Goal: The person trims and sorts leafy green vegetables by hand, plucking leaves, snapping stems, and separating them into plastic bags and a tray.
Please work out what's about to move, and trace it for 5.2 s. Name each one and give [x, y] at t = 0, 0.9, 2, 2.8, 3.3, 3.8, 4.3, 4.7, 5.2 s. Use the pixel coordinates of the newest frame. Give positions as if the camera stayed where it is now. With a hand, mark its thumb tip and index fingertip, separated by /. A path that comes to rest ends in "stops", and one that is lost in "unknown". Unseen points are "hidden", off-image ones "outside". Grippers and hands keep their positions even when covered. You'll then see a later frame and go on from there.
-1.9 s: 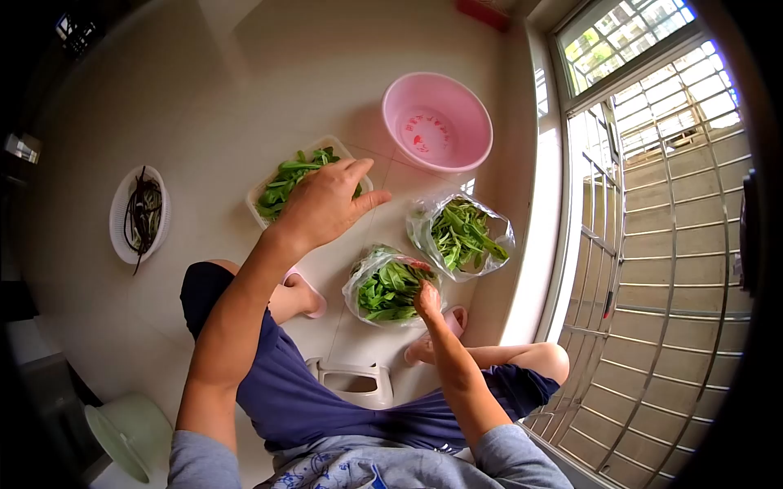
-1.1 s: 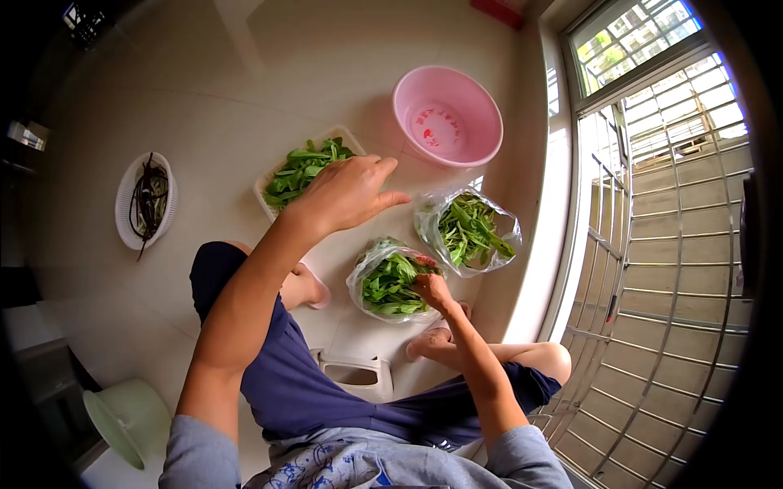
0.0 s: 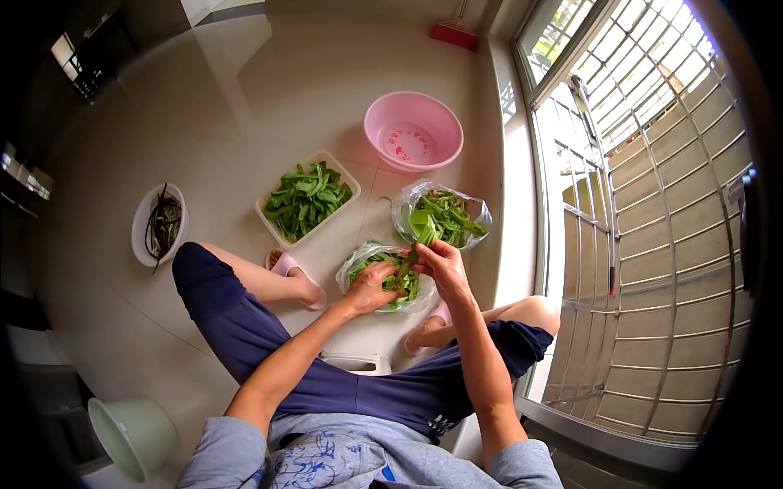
leafy green lettuce stalk: [389, 281] [381, 310] [365, 314] [379, 287] [366, 287] [411, 288] [416, 244] [347, 267] [321, 264]
broad green leaf: [423, 229] [424, 237] [428, 249] [422, 244] [396, 259] [423, 244] [493, 249] [424, 235] hidden
left hand: [403, 293]/[402, 272] [376, 279]/[381, 274] [379, 278]/[380, 278] [382, 245]/[379, 236] [401, 260]/[401, 258] [425, 247]/[424, 246] [444, 199]/[434, 202] [333, 205]/[337, 214] [300, 204]/[314, 213]
right hand: [420, 245]/[413, 245] [419, 259]/[417, 248] [418, 259]/[414, 261] [418, 271]/[418, 266] [405, 284]/[403, 275] [429, 259]/[423, 258] [506, 243]/[503, 235] [437, 237]/[439, 235] [316, 189]/[320, 177]

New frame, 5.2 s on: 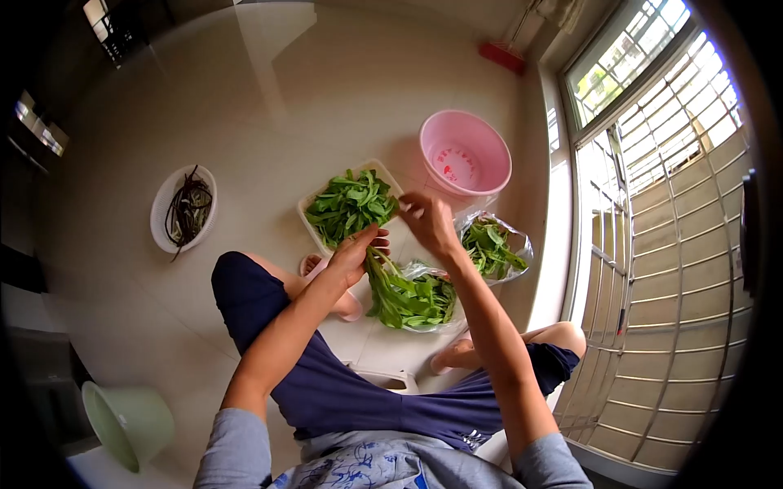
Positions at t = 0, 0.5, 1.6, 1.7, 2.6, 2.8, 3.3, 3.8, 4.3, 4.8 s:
leafy green lettuce stalk: [389, 289] [393, 303] [404, 256] [404, 255] [447, 303] [449, 311] [460, 308] [469, 314] [446, 317] [442, 342]
left hand: [375, 224]/[386, 234] [417, 276]/[415, 270] [401, 248]/[403, 242] [402, 248]/[403, 243] [433, 253]/[434, 251] [437, 262]/[438, 259] [452, 264]/[452, 261] [467, 278]/[466, 271] [464, 272]/[463, 266] [492, 308]/[491, 301]
right hand: [400, 213]/[403, 200] [428, 278]/[427, 273] [431, 217]/[435, 214] [434, 216]/[435, 217] [507, 279]/[503, 272] [505, 284]/[499, 278] [460, 318]/[461, 312] [489, 303]/[477, 301] [519, 277]/[514, 276] [526, 277]/[517, 278]

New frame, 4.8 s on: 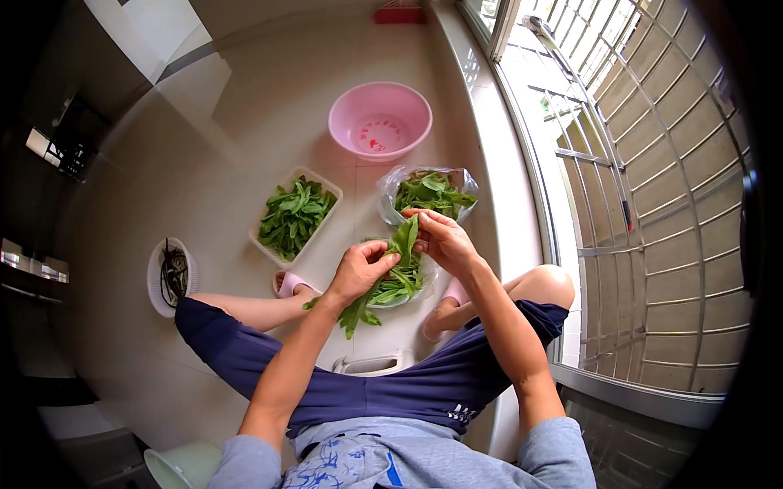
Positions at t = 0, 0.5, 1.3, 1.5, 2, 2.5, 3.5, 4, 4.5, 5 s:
leafy green lettuce stalk: [355, 312] [355, 306] [355, 303] [365, 297] [351, 290] [331, 290] [387, 283] [388, 290] [378, 290] [362, 285]
broad green leaf: [403, 242] [392, 233] [393, 236] [388, 235] [355, 209] hidden hidden hidden hidden hidden
left hand: [398, 260]/[400, 253] [382, 256]/[385, 250] [386, 260]/[389, 251] [388, 252]/[389, 245] [364, 260]/[366, 255] [328, 250]/[330, 252] [353, 221]/[375, 227] [371, 250]/[371, 242] [357, 252]/[355, 244] [340, 250]/[337, 243]
right hand: [423, 213]/[412, 219] [408, 237]/[404, 237] [406, 241]/[403, 227] [395, 238]/[397, 228] [358, 216]/[357, 212] [323, 248]/[305, 228] [372, 258]/[370, 245] [377, 258]/[374, 256] [377, 264]/[366, 267] [393, 270]/[389, 272]

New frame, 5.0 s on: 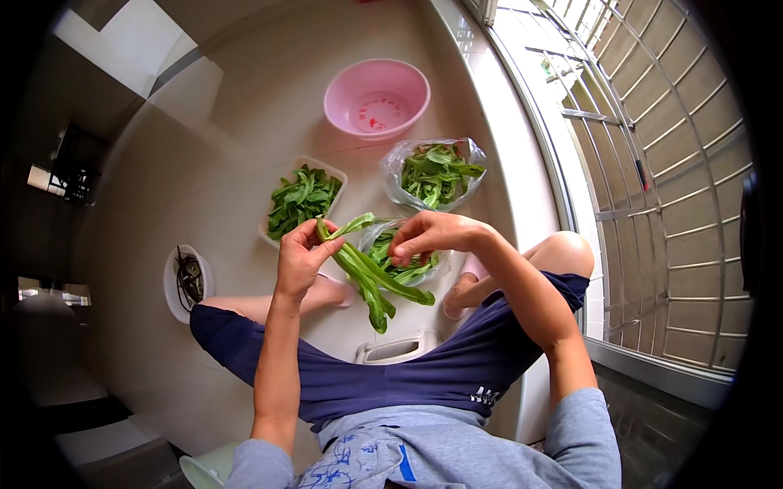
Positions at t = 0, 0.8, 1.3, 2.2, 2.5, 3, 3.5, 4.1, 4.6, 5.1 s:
leafy green lettuce stalk: [368, 274] [353, 246] [378, 260] [381, 267] [375, 276] [381, 281] [374, 282] [367, 297] [361, 288] [364, 289]
long narrow green leaf: hidden hidden hidden hidden hidden hidden [389, 245] [420, 224] [402, 212] [394, 206]
left hand: [341, 240]/[337, 233] [315, 229]/[308, 224] [349, 230]/[343, 227] [339, 231]/[332, 228] [348, 228]/[343, 232] [359, 229]/[353, 239] [337, 231]/[334, 236] [327, 242]/[325, 242] [378, 245]/[386, 236] [388, 232]/[387, 231]
right hand: [399, 255]/[396, 257] [412, 207]/[407, 207] [373, 238]/[374, 230] [381, 244]/[382, 242] [369, 265]/[373, 250] [367, 255]/[368, 247] [384, 220]/[379, 227] [412, 184]/[406, 187] [415, 166]/[408, 171] [406, 171]/[398, 176]

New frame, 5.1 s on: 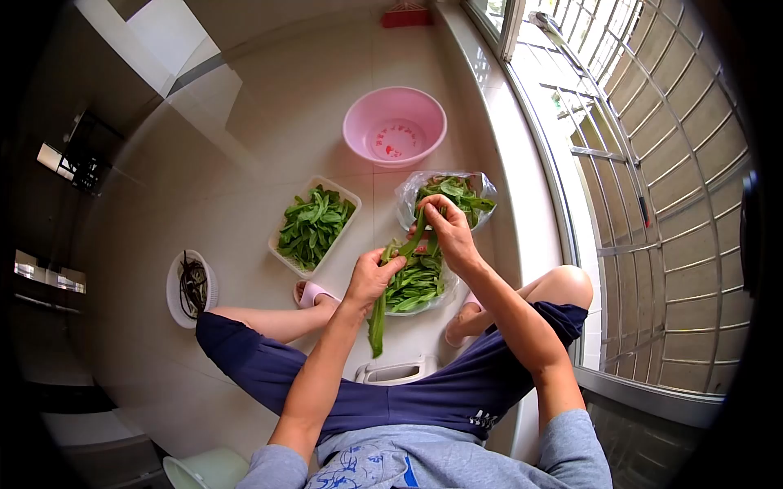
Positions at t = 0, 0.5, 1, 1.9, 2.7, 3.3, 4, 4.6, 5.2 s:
leafy green lettuce stalk: [378, 312] [379, 302] [395, 286] [401, 301] [392, 297] [393, 293] [395, 293] [396, 295] [400, 305]
left hand: [405, 260]/[404, 259] [358, 243]/[360, 248] [365, 248]/[367, 246] [367, 257]/[369, 254] [369, 245]/[365, 255] [358, 245]/[361, 252] [362, 247]/[362, 254] [358, 255]/[362, 254] [359, 260]/[363, 258]
right hand: [428, 204]/[420, 208] [401, 248]/[399, 246] [386, 273]/[384, 265] [384, 272]/[380, 279] [379, 283]/[386, 263] [386, 262]/[380, 264] [383, 278]/[383, 273] [383, 272]/[382, 277] [380, 284]/[379, 279]

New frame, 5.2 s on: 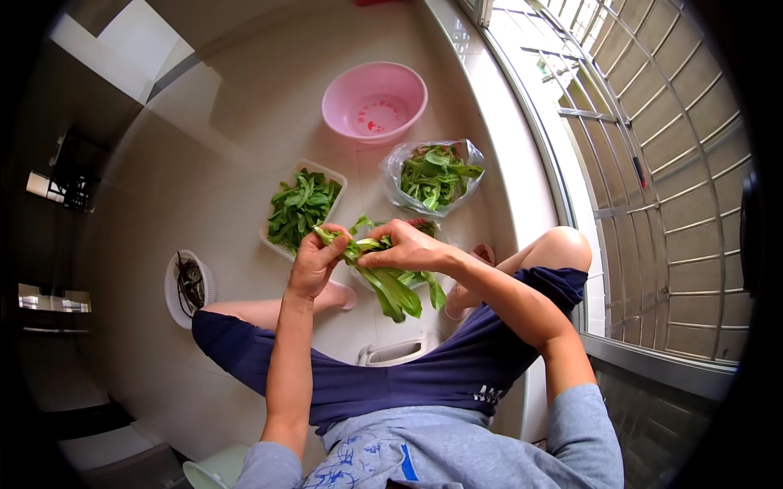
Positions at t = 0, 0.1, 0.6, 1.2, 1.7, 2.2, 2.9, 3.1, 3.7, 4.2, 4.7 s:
leafy green lettuce stalk: [387, 281] [391, 278] [401, 250] [409, 256] [471, 205] [501, 171] [377, 209] [346, 213] hidden hidden hidden
left hand: [340, 238]/[344, 235] [343, 239]/[347, 236] [335, 225]/[338, 220] [340, 220]/[342, 217] [391, 188]/[394, 191] [382, 170]/[381, 168] [246, 185]/[247, 176] [219, 187]/[220, 179] [199, 192]/[197, 185] [222, 183]/[223, 183] [270, 173]/[261, 158]
right hand: [363, 261]/[363, 256] [367, 263]/[366, 257] [384, 210]/[383, 215] [376, 239]/[377, 242] [468, 159]/[459, 164] [515, 134]/[508, 136] [382, 180]/[372, 184] [347, 186]/[338, 189] [328, 207]/[328, 210] [420, 259]/[416, 251] [434, 259]/[431, 255]

